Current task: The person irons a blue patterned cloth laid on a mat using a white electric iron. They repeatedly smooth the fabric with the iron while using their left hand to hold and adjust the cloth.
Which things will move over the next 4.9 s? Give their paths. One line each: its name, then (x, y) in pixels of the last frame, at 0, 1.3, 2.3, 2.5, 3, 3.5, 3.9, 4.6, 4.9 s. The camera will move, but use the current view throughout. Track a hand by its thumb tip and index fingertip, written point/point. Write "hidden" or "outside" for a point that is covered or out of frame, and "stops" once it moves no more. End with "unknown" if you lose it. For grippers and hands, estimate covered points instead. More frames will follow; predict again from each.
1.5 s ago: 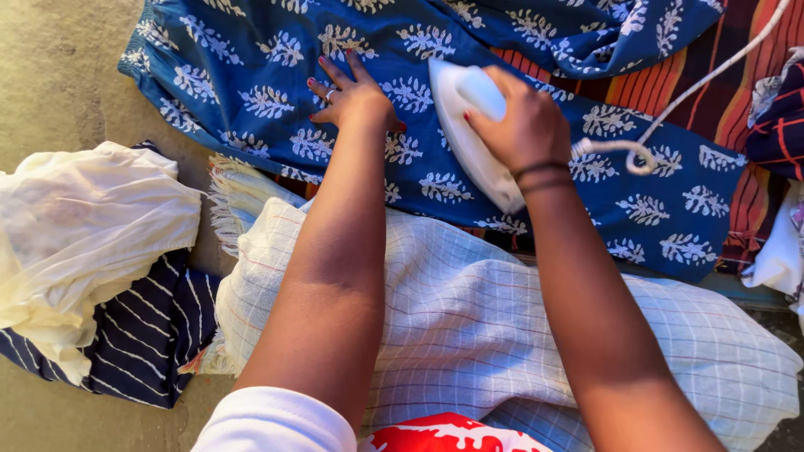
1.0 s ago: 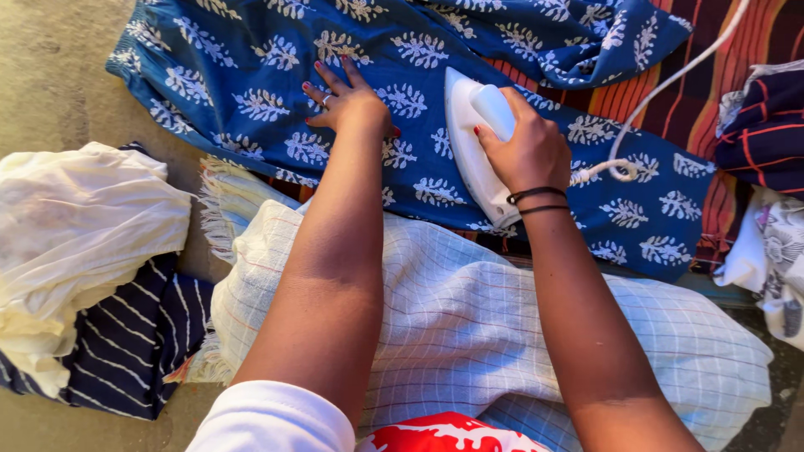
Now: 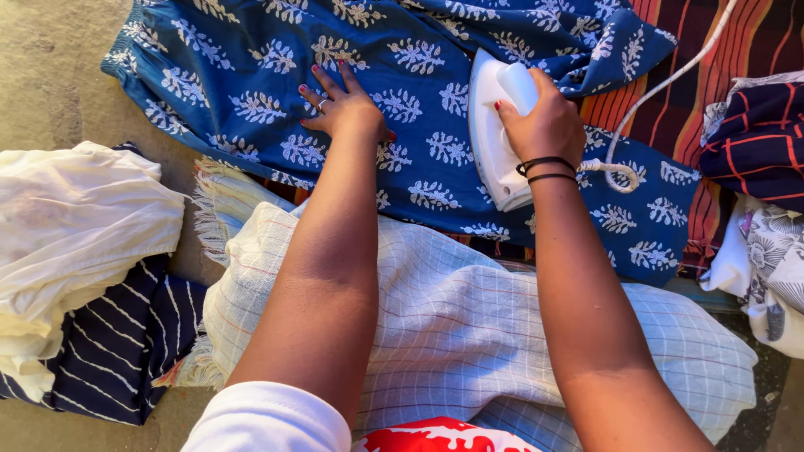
white electric iron: (505, 128) (417, 70) (466, 143) (475, 178) (430, 120) (413, 108) (454, 171) (439, 106) (452, 181)
left hand: (395, 140)/(338, 58) (397, 130)/(345, 48) (397, 125)/(354, 68) (399, 106)/(369, 59) (365, 68)/(318, 5) (376, 65)/(343, 13) (383, 66)/(355, 20) (390, 65)/(366, 21) (396, 66)/(372, 22)
right hand: (496, 107)/(530, 71) (406, 58)/(424, 17) (456, 138)/(475, 94) (464, 171)/(481, 130) (418, 108)/(434, 62) (399, 97)/(409, 55) (445, 163)/(464, 123) (425, 94)/(447, 50) (441, 178)/(456, 137)

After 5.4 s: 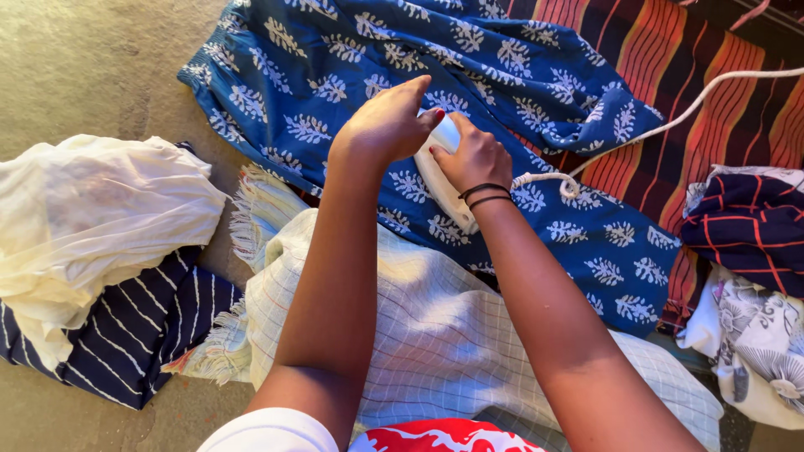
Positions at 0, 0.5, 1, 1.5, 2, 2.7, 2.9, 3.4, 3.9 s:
white electric iron: (446, 167) (451, 208) (454, 219) (426, 175) (423, 187) (422, 194) (421, 193) (424, 192) (376, 138)
left hand: (440, 114)/(422, 77) (454, 116)/(434, 82) (377, 118)/(359, 92) (335, 150)/(309, 141) (309, 138)/(291, 125) (296, 147)/(286, 132) (295, 149)/(283, 133) (284, 143)/(263, 121) (314, 142)/(321, 121)
right hand: (431, 151)/(451, 119) (443, 202)/(457, 165) (447, 213)/(461, 176) (417, 165)/(433, 131) (414, 182)/(428, 146) (414, 191)/(427, 155) (414, 192)/(427, 155) (417, 191)/(430, 153) (369, 129)/(381, 89)

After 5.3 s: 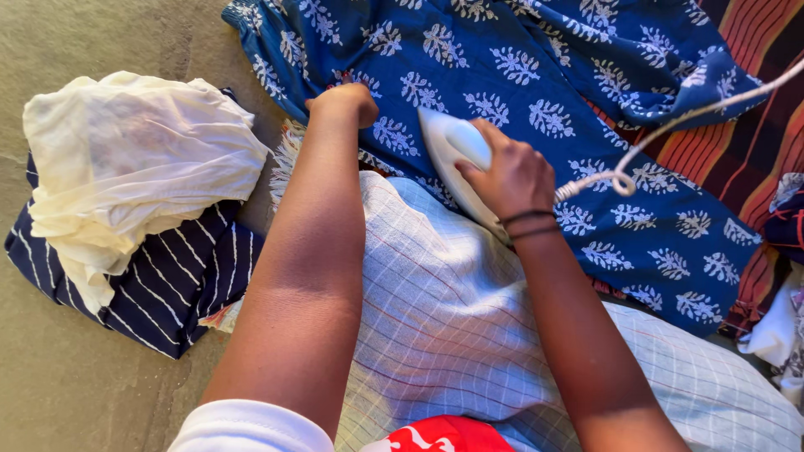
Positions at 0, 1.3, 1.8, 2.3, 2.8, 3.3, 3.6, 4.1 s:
white electric iron: (462, 166) (544, 160) (553, 196) (575, 159) (568, 207) (580, 169) (580, 178) (570, 201)
left hand: (362, 111)/(355, 109) (477, 80)/(468, 36) (481, 124)/(472, 113) (485, 125)/(472, 113) (486, 127)/(474, 114) (491, 127)/(479, 107) (496, 127)/(482, 102) (489, 126)/(484, 99)
right hand: (454, 161)/(472, 122) (537, 142)/(572, 114) (548, 182)/(584, 152) (572, 138)/(611, 113) (562, 190)/(599, 161) (575, 145)/(613, 122) (576, 157)/(610, 131) (567, 183)/(602, 156)

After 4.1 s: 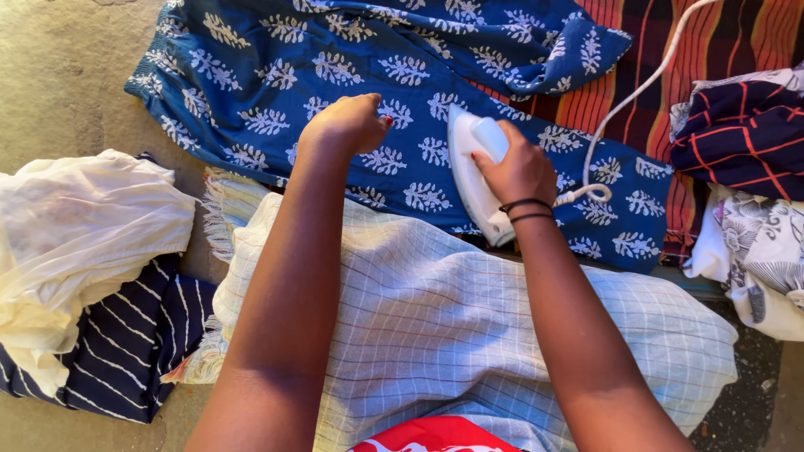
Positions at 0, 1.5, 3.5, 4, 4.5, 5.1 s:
white electric iron: (480, 169) (437, 108) (569, 173) (580, 165) (585, 169) (565, 180)
blue leaf-patterned trousers: (400, 92) (400, 92) (376, 88) hidden hidden (389, 86)
left hand: (382, 122)/(374, 98) (393, 113)/(380, 100) (403, 62)/(407, 40) unknown
right hand: (471, 154)/(496, 121) (426, 94)/(447, 55) (564, 177)/(583, 132) (577, 169)/(600, 126) (581, 171)/(604, 130) (560, 180)/(579, 135)

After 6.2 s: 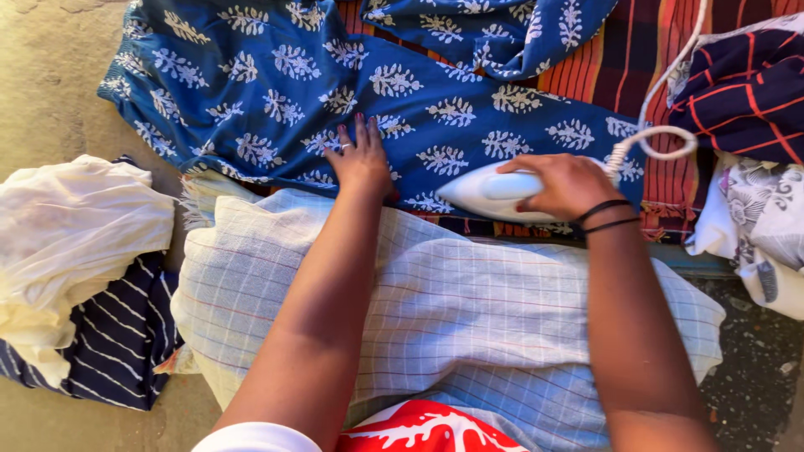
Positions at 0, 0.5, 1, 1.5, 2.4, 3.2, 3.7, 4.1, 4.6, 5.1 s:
white electric iron: (513, 192) (480, 183) (519, 192) (515, 185) (489, 158) (465, 142) (462, 147) (463, 176) (475, 178) (475, 152)
left hand: (400, 191)/(375, 113) (394, 205)/(360, 111) (394, 207)/(364, 110) (396, 206)/(364, 110) (395, 204)/(365, 109) (394, 203)/(366, 109) (394, 189)/(372, 112) (392, 159)/(387, 110) (428, 217)/(398, 125) (430, 220)/(398, 126)
right hand: (514, 211)/(501, 168) (479, 205)/(465, 168) (517, 216)/(505, 175) (511, 204)/(502, 162) (478, 151)/(500, 115) (452, 132)/(474, 99) (451, 135)/(473, 102) (454, 171)/(481, 137) (465, 166)/(495, 136) (465, 135)/(494, 107)

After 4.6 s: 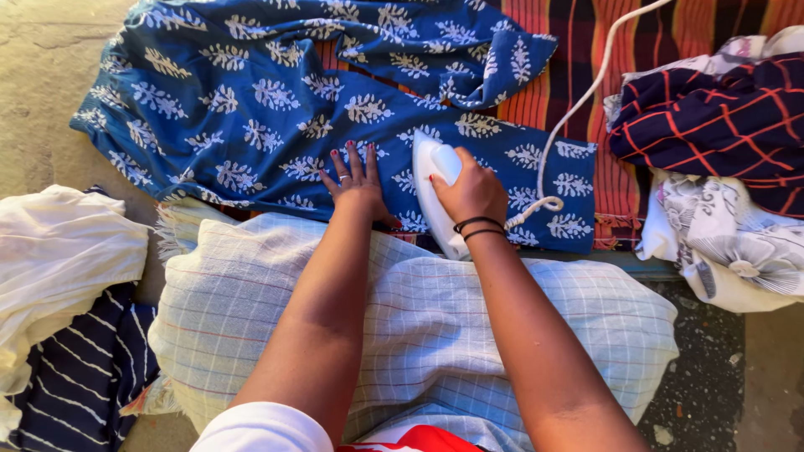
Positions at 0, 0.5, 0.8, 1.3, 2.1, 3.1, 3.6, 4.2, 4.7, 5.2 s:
white electric iron: (441, 188) (440, 165) (448, 189) (447, 163) (458, 172) (477, 170) (486, 189) (490, 174) (497, 184) (508, 186)
right hand: (432, 178)/(456, 150) (429, 150)/(454, 125) (440, 179)/(465, 152) (438, 146)/(464, 120) (447, 154)/(470, 132) (464, 150)/(491, 130) (476, 174)/(505, 153) (482, 150)/(511, 129) (489, 162)/(520, 143) (500, 170)/(530, 151)

